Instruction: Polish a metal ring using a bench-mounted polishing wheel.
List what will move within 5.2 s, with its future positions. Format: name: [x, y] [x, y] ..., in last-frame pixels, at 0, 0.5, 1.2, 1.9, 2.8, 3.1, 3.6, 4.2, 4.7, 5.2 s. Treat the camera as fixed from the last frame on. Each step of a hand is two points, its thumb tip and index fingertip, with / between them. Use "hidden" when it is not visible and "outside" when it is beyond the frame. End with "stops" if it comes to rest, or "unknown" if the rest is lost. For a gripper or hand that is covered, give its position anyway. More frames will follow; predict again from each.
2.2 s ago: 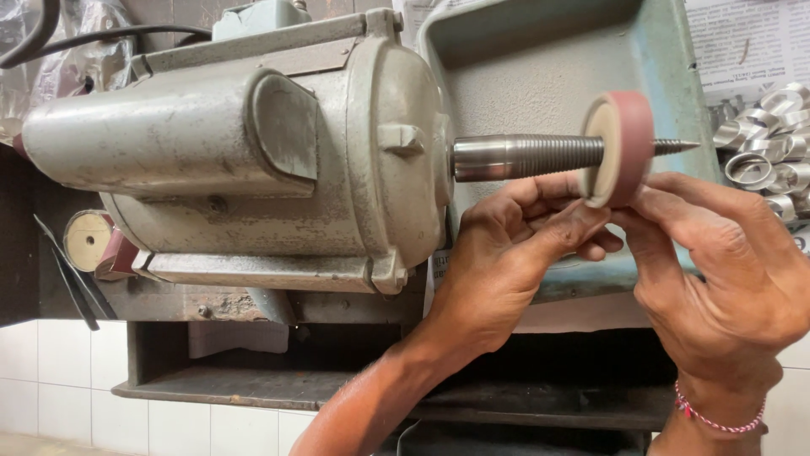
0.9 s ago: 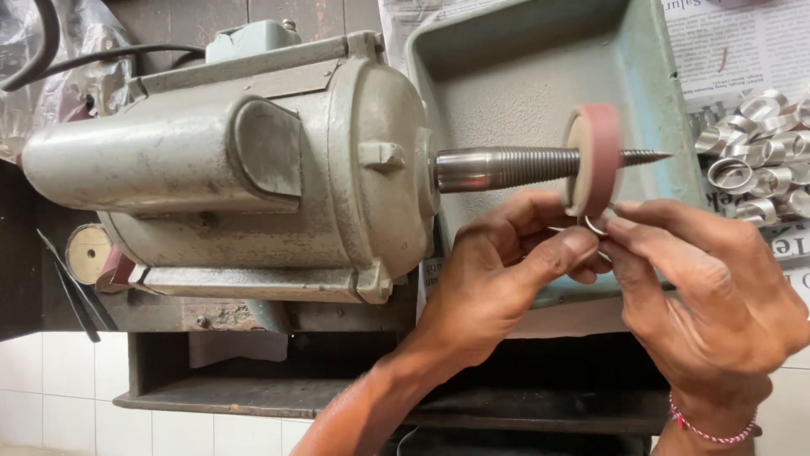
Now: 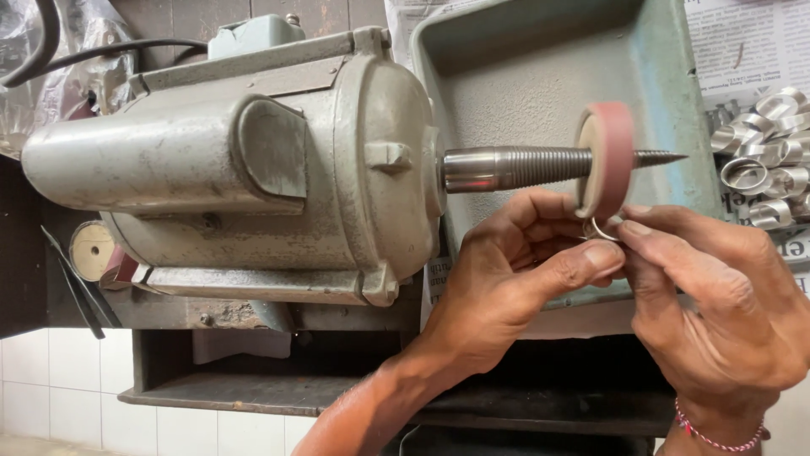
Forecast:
patterned silver ring: [604, 227] [600, 221] [606, 220] [613, 220] [613, 223] [613, 223] [609, 247] [610, 251] [598, 242] [603, 242]
left hand: [607, 259]/[599, 219] [595, 245]/[592, 205] [610, 233]/[612, 199] [598, 239]/[620, 216] [595, 219]/[618, 198] [602, 241]/[622, 228] [588, 266]/[611, 226] [588, 262]/[622, 228] [590, 259]/[610, 221] [590, 259]/[608, 227]
right hand: [629, 226]/[635, 230] [625, 213]/[630, 220] [628, 197]/[637, 203] [634, 219]/[637, 216] [611, 202]/[635, 198] [631, 226]/[632, 222] [633, 251]/[627, 259] [643, 260]/[627, 271] [633, 252]/[618, 257] [620, 252]/[623, 249]

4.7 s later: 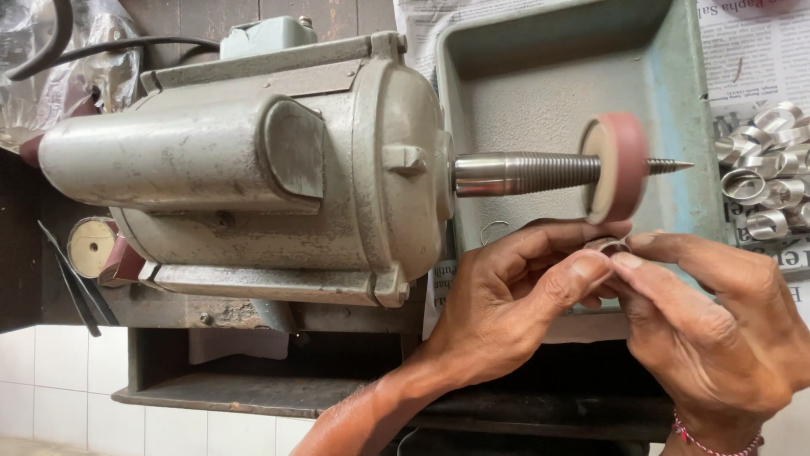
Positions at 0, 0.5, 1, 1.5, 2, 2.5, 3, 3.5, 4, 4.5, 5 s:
patterned silver ring: [607, 248] [613, 248] [595, 238] [590, 229] [583, 220] [593, 239] [594, 243] [591, 243] [596, 241] [597, 244] [600, 231]
left hand: [601, 264]/[619, 228] [600, 265]/[617, 234] [590, 256]/[590, 222] [582, 242]/[587, 212] [584, 227]/[593, 213] [594, 269]/[575, 223] [592, 267]/[577, 230] [591, 268]/[575, 231] [589, 268]/[586, 229] [591, 268]/[589, 224] [595, 248]/[605, 220]
right hand: [642, 259]/[627, 263] [629, 258]/[632, 255] [621, 241]/[613, 238] [618, 230]/[611, 231] [617, 218]/[613, 223] [623, 243]/[618, 236] [620, 246]/[622, 234] [626, 253]/[613, 232] [625, 244]/[615, 242] [622, 253]/[618, 248] [633, 225]/[626, 234]

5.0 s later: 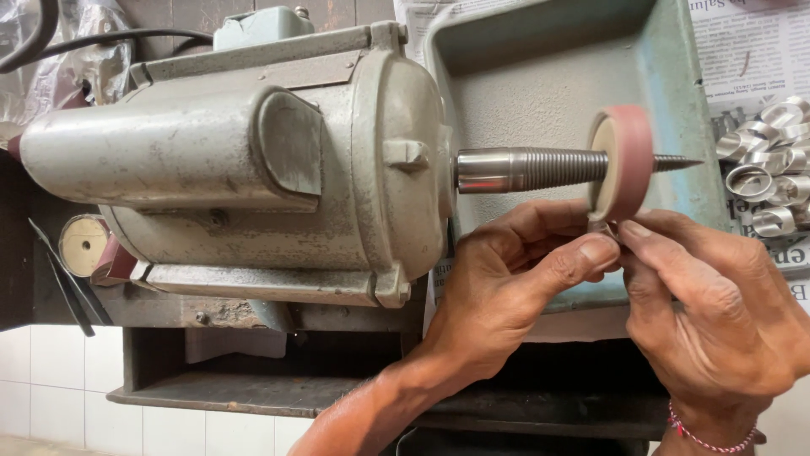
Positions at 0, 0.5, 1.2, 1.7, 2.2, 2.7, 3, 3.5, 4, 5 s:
left hand: [601, 247]/[611, 219] [600, 237]/[611, 213] [602, 244]/[588, 207] [609, 257]/[610, 227] [603, 242]/[607, 223] [599, 232]/[604, 212] [606, 246]/[583, 210] [601, 257]/[602, 225] [595, 235]/[601, 218] [601, 250]/[597, 223]
right hand: [640, 224]/[633, 233] [630, 219]/[631, 222] [630, 224]/[626, 219] [640, 234]/[640, 244] [633, 220]/[633, 226] [631, 210]/[635, 220] [629, 226]/[633, 219] [638, 240]/[645, 241] [632, 217]/[638, 224] [632, 230]/[637, 234]

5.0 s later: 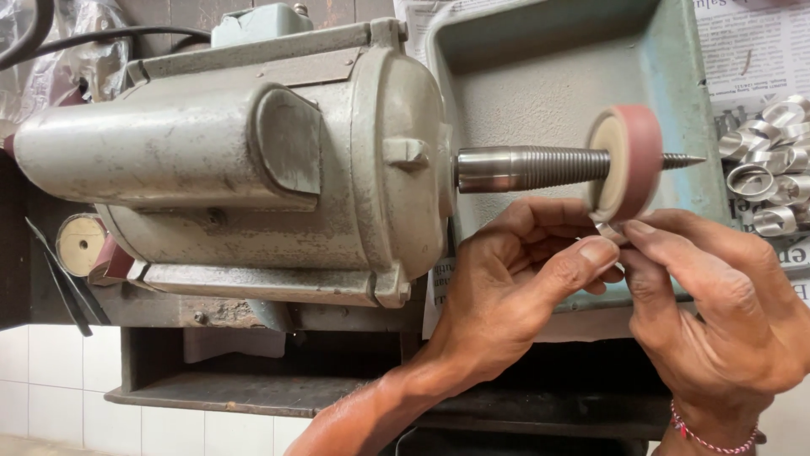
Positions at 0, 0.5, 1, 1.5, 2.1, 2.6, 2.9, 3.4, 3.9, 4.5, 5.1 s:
patterned silver ring: [611, 232] [611, 226] [610, 231] [614, 236] [612, 226] [607, 225] [604, 224] [609, 228] [608, 224] [618, 269] [609, 266]
left hand: [603, 249]/[599, 222] [597, 233]/[598, 211] [599, 241]/[603, 221] [602, 249]/[599, 223] [600, 234]/[600, 214] [600, 229]/[604, 211] [604, 232]/[594, 208] [600, 242]/[608, 213] [597, 233]/[607, 215] [622, 293]/[613, 243] [620, 296]/[605, 243]
right hand: [635, 229]/[640, 233] [631, 212]/[640, 220] [634, 224]/[644, 222] [648, 228]/[647, 237] [634, 213]/[640, 222] [630, 210]/[637, 216] [631, 215]/[636, 218] [629, 216]/[635, 225] [639, 211]/[636, 217] [639, 269]/[633, 270] [628, 267]/[622, 276]

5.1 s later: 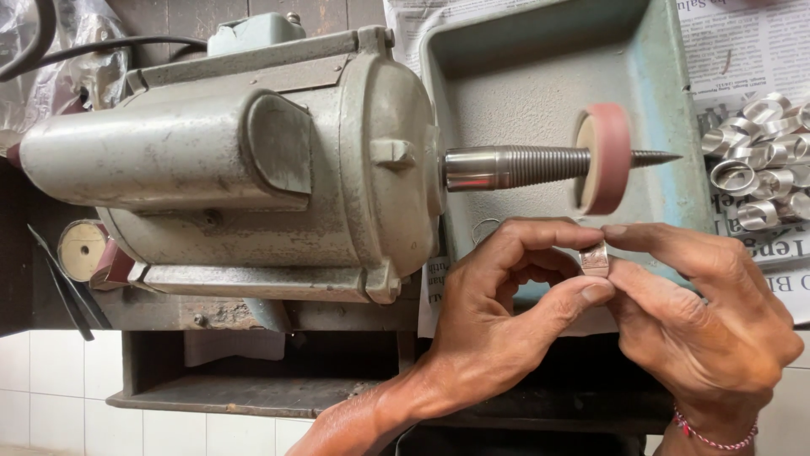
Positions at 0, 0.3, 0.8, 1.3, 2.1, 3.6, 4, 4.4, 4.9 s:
patterned silver ring: [594, 258] [591, 258] [570, 236] [567, 220] [562, 211] [567, 232] [568, 228] [567, 223] [567, 218]
left hand: [603, 287]/[588, 236] [597, 285]/[587, 235] [570, 258]/[560, 221] [567, 242]/[559, 206] [565, 232]/[560, 199] [571, 256]/[560, 225] [572, 253]/[555, 209] [569, 247]/[556, 209] [573, 241]/[559, 207]
right hand: [612, 260]/[606, 269] [611, 263]/[608, 262] [596, 249]/[588, 243] [590, 230]/[583, 231] [598, 225]/[586, 225] [592, 234]/[581, 242] [588, 234]/[583, 229] [588, 229]/[587, 225] [596, 221]/[583, 220]

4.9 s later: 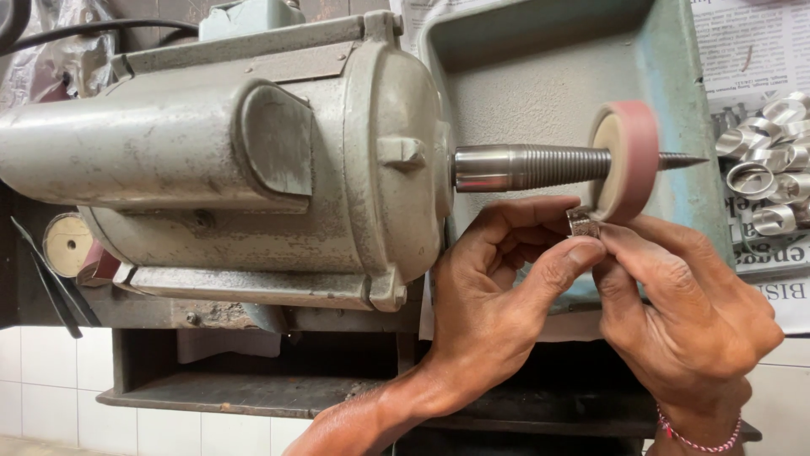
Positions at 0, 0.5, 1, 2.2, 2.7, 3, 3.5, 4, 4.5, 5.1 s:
patterned silver ring: [582, 223] [582, 217] [581, 225] [582, 224] [580, 216] [580, 215] [585, 231] [589, 246] stops
left hand: [590, 248]/[574, 210] [588, 243]/[570, 206] [590, 251]/[566, 210] [586, 249]/[572, 213] [582, 240]/[570, 215] [584, 237]/[569, 213] [585, 255]/[574, 219] [591, 277]/[571, 230] [589, 274]/[576, 209] [584, 272]/[578, 226]
right hand: [612, 226]/[599, 225] [619, 229]/[606, 228] [609, 237]/[605, 226] [616, 228]/[601, 229] [617, 222]/[600, 225] [618, 225]/[605, 227] [614, 238]/[603, 235] [610, 246]/[601, 246] [609, 251]/[609, 248] [610, 255]/[602, 249]

